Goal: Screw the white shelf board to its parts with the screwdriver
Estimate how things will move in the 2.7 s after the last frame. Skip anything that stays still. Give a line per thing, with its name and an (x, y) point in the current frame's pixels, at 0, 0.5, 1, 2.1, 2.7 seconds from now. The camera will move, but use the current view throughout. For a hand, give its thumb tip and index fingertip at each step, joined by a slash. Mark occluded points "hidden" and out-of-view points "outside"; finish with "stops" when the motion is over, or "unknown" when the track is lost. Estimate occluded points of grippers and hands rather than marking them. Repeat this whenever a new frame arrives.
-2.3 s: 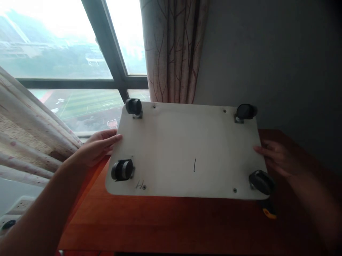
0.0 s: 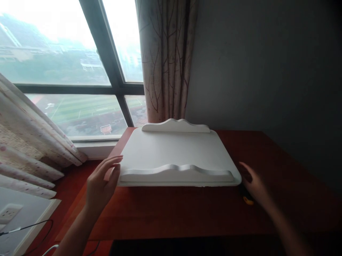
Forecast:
yellow and black screwdriver: (246, 195) (246, 195) (246, 190) (203, 154) (186, 151)
left hand: (120, 166)/(123, 160) (128, 181)/(129, 170) stops
right hand: (238, 172)/(239, 163) (240, 183)/(242, 175) (239, 185)/(241, 176) (212, 157)/(209, 149) (197, 154)/(192, 147)

